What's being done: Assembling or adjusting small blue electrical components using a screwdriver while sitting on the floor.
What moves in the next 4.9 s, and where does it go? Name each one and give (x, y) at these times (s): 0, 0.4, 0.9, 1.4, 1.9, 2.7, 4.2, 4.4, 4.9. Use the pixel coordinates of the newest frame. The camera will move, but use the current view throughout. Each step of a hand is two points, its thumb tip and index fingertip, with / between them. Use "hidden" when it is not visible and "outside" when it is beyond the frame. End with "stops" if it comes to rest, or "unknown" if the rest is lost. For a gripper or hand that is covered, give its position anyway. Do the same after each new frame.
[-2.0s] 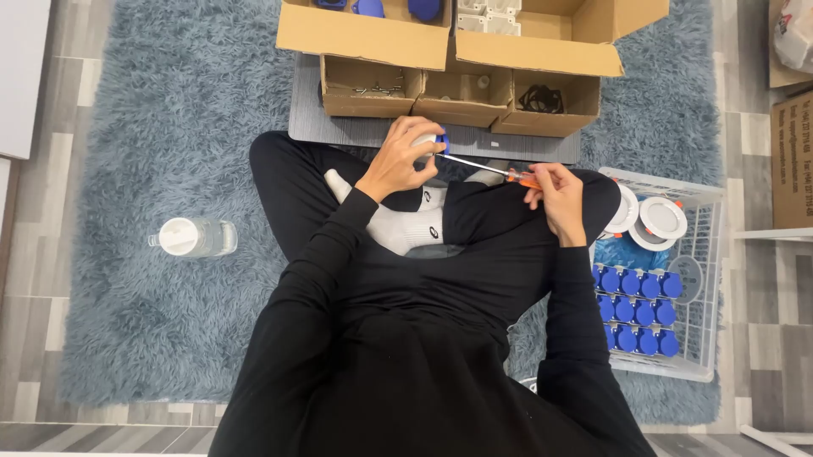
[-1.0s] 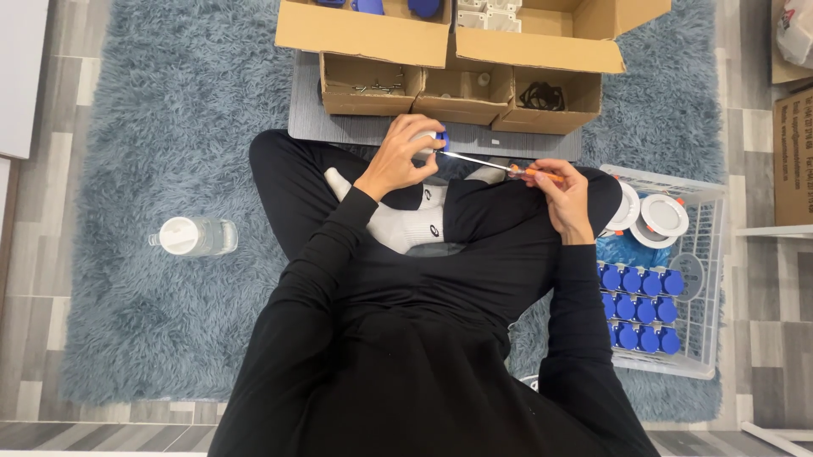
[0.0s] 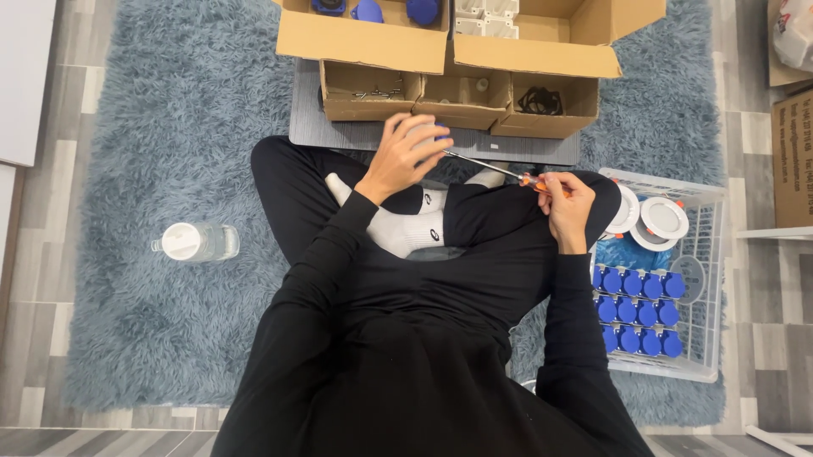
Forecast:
orange-handled screwdriver: (518, 176) (498, 208) (407, 289) (409, 284) (453, 294) (458, 298) (467, 226) (469, 226) (466, 237)
blue socket with flip lid: (442, 137) (439, 140) (439, 140) (436, 140) (435, 134) (436, 141) (389, 172) (392, 174) (384, 191)
left hand: (445, 150)/(451, 143) (418, 144)/(420, 147) (377, 92)/(373, 94) (433, 164)/(450, 132) (412, 163)/(439, 138) (427, 159)/(443, 135) (361, 153)/(398, 156) (392, 166)/(403, 157) (405, 174)/(403, 185)
right hand: (550, 174)/(544, 175) (531, 206)/(524, 206) (428, 294)/(425, 287) (430, 288)/(421, 280) (481, 309)/(461, 291) (466, 309)/(463, 296) (473, 247)/(475, 224) (476, 244)/(476, 224) (476, 253)/(472, 232)

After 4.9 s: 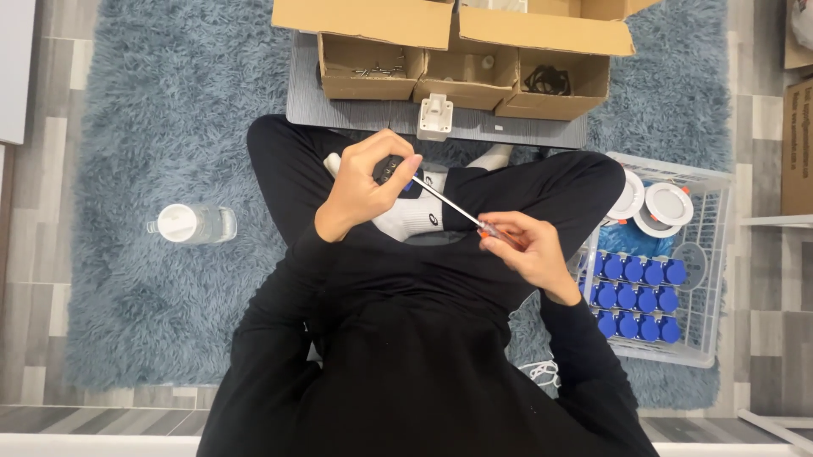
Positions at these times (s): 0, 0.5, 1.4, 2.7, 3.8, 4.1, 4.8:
orange-handled screwdriver: (476, 222) (470, 229) (464, 228) (457, 233) stops
left hand: (417, 156)/(414, 167) (415, 162)/(411, 176) (411, 162)/(407, 177) (405, 158)/(402, 173) (413, 159)/(407, 175) (411, 161)/(405, 179) (407, 163)/(402, 180)
right hand: (486, 239)/(482, 217) (484, 242)/(475, 237) (468, 244)/(473, 228) (468, 249)/(465, 238) (465, 250)/(458, 242) stops

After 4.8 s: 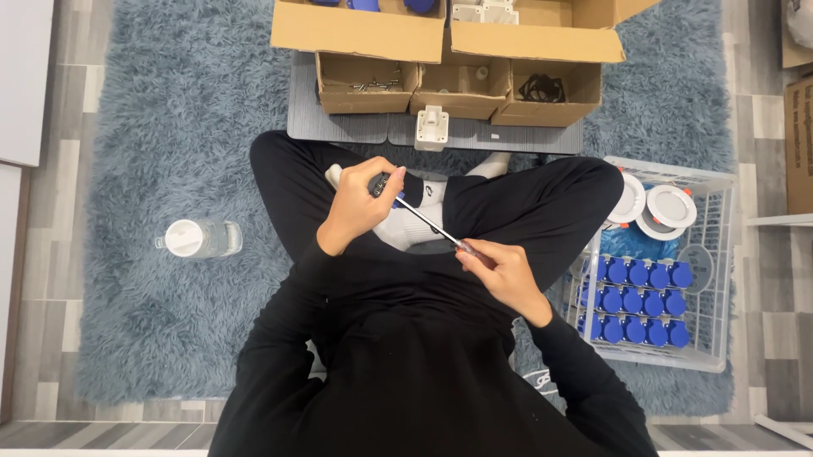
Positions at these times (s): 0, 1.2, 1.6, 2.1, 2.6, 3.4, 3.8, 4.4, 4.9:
orange-handled screwdriver: (453, 240) (452, 241) (451, 245) (457, 233) (585, 321) (601, 430) (599, 424) (521, 228) (436, 275)
blue socket with flip lid: (385, 188) (385, 186) (387, 186) (362, 179) (381, 191) (397, 205) (399, 206) (393, 204) (385, 186)
left hand: (404, 170)/(400, 186) (404, 170)/(400, 185) (405, 169)/(402, 187) (371, 155)/(377, 169) (392, 178)/(394, 186) (410, 191)/(415, 199) (412, 192)/(416, 198) (404, 187)/(410, 196) (405, 200)/(391, 161)
right hand: (463, 253)/(459, 240) (463, 258)/(463, 245) (463, 247)/(457, 267) (467, 248)/(460, 243) (785, 424)/(773, 425) outside (752, 430)/(727, 448) (459, 280)/(485, 264) (439, 288)/(444, 277)

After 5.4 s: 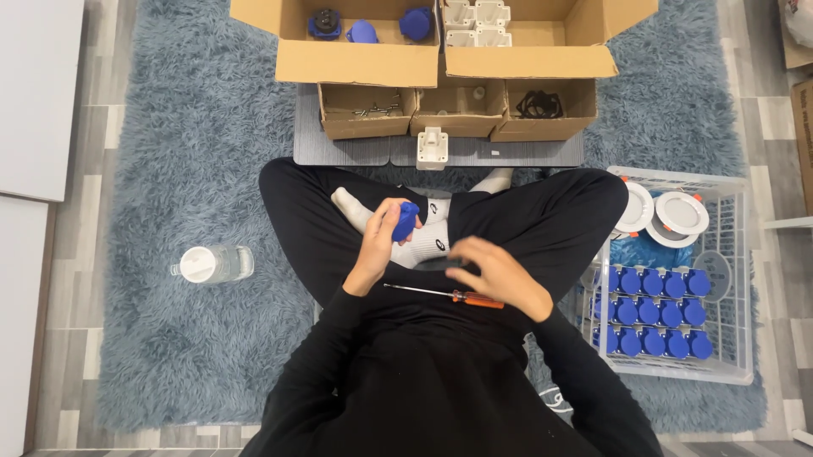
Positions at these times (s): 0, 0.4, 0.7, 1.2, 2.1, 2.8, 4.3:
blue socket with flip lid: (404, 221) (427, 235) (428, 238) (426, 241) (433, 248) (430, 252) (430, 259)
left hand: (394, 203)/(414, 206) (418, 213)/(443, 217) (411, 214)/(438, 224) (409, 213)/(436, 243) (416, 213)/(445, 235) (416, 215)/(441, 240) (411, 220)/(439, 242)
right hand: (452, 275)/(449, 259) (418, 251)/(426, 208) (418, 253)/(424, 214) (452, 246)/(438, 222) (419, 271)/(432, 228) (437, 284)/(441, 234) (431, 294)/(436, 244)

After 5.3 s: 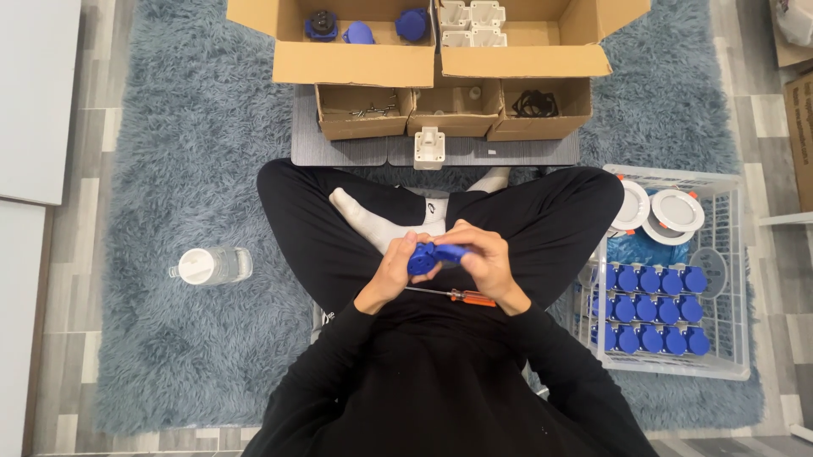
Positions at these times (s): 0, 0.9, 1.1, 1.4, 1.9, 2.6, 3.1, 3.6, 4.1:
blue socket with flip lid: (427, 258) (427, 260) (428, 258) (424, 258) (424, 259) (433, 254) (421, 209) hidden hidden
left hand: (411, 230)/(438, 256) (412, 225)/(441, 242) (413, 227)/(440, 246) (406, 226)/(431, 251) (410, 219)/(436, 238) (417, 226)/(445, 232) (426, 224)/(427, 194) (392, 122)/(384, 103) unknown
right hand: (457, 256)/(438, 245) (416, 283)/(422, 238) (417, 272)/(423, 237) (457, 261)/(435, 244) (415, 285)/(424, 237) (422, 271)/(432, 229) (441, 240)/(458, 207) (473, 188)/(478, 166) (485, 178)/(483, 164)

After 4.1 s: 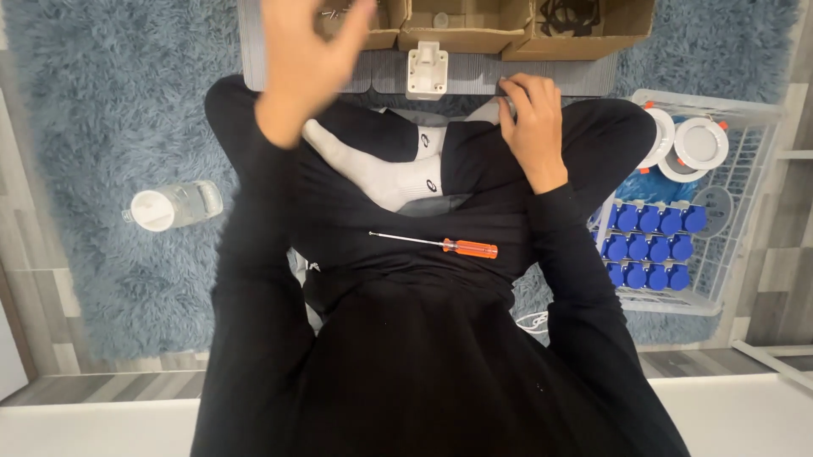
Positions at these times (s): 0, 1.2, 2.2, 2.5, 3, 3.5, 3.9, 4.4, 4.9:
right hand: (500, 99)/(501, 81) (423, 56)/(414, 55) stops

